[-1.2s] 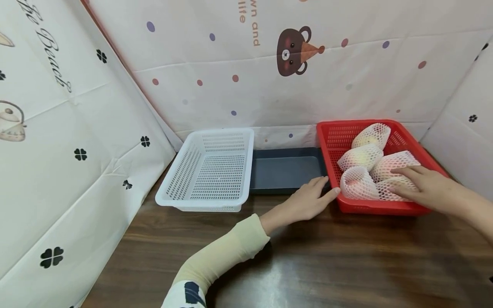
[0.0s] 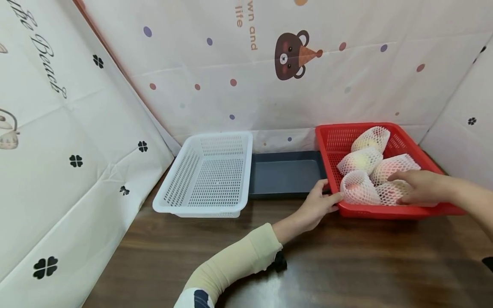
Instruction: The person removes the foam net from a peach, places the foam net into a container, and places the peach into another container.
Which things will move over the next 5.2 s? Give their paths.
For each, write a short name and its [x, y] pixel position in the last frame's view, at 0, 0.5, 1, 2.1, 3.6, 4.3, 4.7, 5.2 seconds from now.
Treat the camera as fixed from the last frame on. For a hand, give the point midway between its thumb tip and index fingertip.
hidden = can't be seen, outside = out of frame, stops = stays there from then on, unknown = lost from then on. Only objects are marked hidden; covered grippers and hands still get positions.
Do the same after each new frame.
yellow-pink peach: [395, 192] [396, 192] hidden [400, 183] [400, 173] [367, 181] [340, 187] [307, 198]
white foam net: [393, 193] [393, 192] hidden [397, 183] [403, 176] [367, 187] [337, 193] [301, 203]
left hand: [344, 188] [343, 189] [343, 189] [343, 190] [339, 187] [303, 185] [290, 188] [282, 198]

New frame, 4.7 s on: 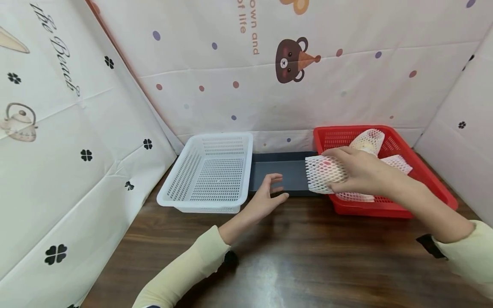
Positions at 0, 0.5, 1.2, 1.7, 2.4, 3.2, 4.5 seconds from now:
yellow-pink peach: [330, 174] [303, 185] [287, 206] [285, 211] [287, 211] [306, 213] [309, 213]
white foam net: [324, 174] [297, 186] [283, 207] [282, 212] [284, 212] [303, 214] [308, 214]
left hand: [288, 185] [281, 194] [273, 206] [275, 211] [275, 211] unknown
right hand: [329, 174] [302, 184] [287, 205] [287, 210] [286, 210] [300, 212] [340, 235]

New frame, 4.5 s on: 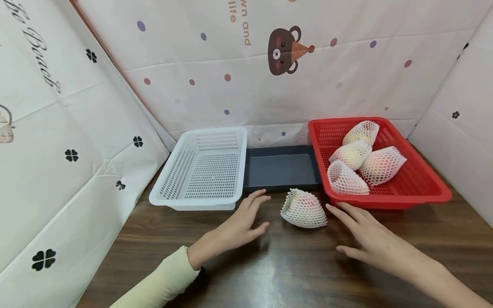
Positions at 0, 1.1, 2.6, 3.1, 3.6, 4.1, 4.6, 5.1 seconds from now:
yellow-pink peach: [304, 209] [304, 209] [295, 205] [294, 203] [291, 202] [286, 204] [281, 208] [278, 209]
white foam net: [303, 210] [303, 210] [292, 205] [291, 203] [289, 202] [284, 204] [280, 208] [280, 209]
right hand: [336, 230] [316, 219] [296, 209] [295, 207] [293, 205] [285, 207] stops

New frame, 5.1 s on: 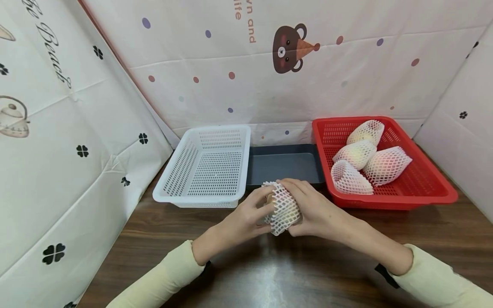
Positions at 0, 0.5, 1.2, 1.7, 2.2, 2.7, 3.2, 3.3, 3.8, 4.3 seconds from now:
yellow-pink peach: [281, 207] [278, 205] [273, 199] [268, 197] [261, 192] [252, 189] [247, 187] stops
white foam net: [283, 207] [281, 206] [276, 199] [277, 198] [273, 190] [289, 185] [286, 179] [283, 178] [271, 166] [266, 153]
left hand: [278, 220] [279, 217] [274, 210] [271, 209] [265, 204] [257, 201] [252, 198] stops
right hand: [285, 207] [281, 205] [280, 199] [285, 196] [292, 191] [307, 181] [302, 176] [299, 174] [285, 159] [279, 149]

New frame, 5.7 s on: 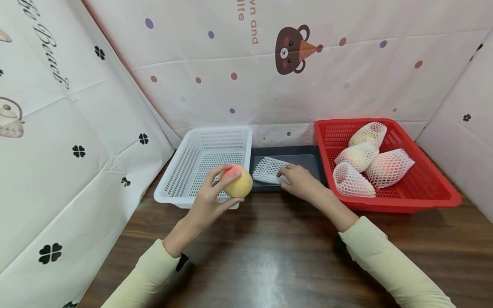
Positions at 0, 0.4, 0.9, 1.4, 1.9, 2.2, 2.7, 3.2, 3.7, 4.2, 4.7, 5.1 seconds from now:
yellow-pink peach: [237, 182] [232, 177] [225, 171] [220, 167] [213, 158] [210, 154] [208, 161] [205, 171] stops
left hand: [243, 190] [237, 184] [229, 178] [224, 172] [217, 161] [215, 157] [214, 163] [211, 175] [210, 180] [211, 174] [220, 175] [232, 191]
right hand: [280, 180] [280, 183] [278, 185] [273, 186] [264, 186] [260, 187] [248, 185] [242, 184] [244, 186] [246, 186] [259, 190] [269, 193]

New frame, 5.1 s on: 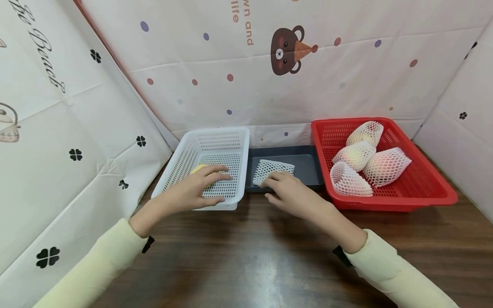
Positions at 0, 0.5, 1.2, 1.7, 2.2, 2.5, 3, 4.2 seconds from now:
left hand: [229, 192] [246, 205] [260, 208] [267, 212] [277, 216] [281, 219] [293, 215] [332, 187]
right hand: [265, 194] [282, 192] [297, 185] [310, 181] [322, 177] [326, 177] [340, 173] [360, 176]

